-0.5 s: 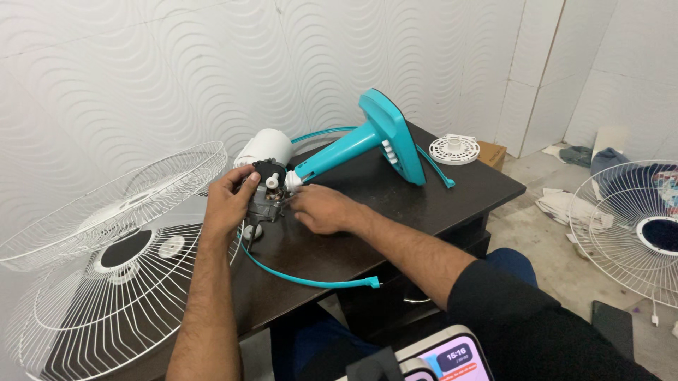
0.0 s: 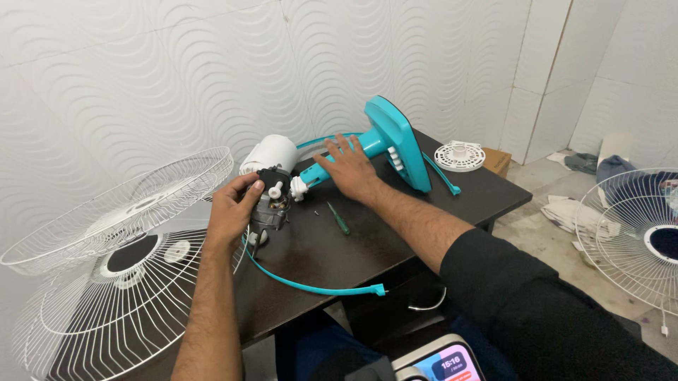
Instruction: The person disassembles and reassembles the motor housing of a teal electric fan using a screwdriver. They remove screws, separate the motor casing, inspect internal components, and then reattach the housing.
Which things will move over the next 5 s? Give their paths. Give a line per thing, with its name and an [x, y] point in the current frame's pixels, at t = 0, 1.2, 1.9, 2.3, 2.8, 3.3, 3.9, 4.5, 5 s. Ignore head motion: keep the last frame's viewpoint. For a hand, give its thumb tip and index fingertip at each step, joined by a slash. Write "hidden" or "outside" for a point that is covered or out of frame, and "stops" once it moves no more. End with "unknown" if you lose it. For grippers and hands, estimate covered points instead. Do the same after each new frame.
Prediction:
grey metal fan motor: [271, 201] [299, 219] [326, 224] [320, 222] stops
left hand: [261, 184]/[261, 177] [305, 204]/[305, 191] [339, 211]/[335, 203] [313, 196]/[312, 186] [250, 235]/[256, 222] [240, 234]/[250, 220] [254, 217]/[254, 210] [263, 212]/[258, 203] [270, 203]/[268, 200]
right hand: [335, 168]/[316, 153] [339, 162]/[327, 147] [348, 172]/[330, 154] [349, 160]/[340, 158] [356, 176]/[349, 178] [354, 181]/[348, 181] stops

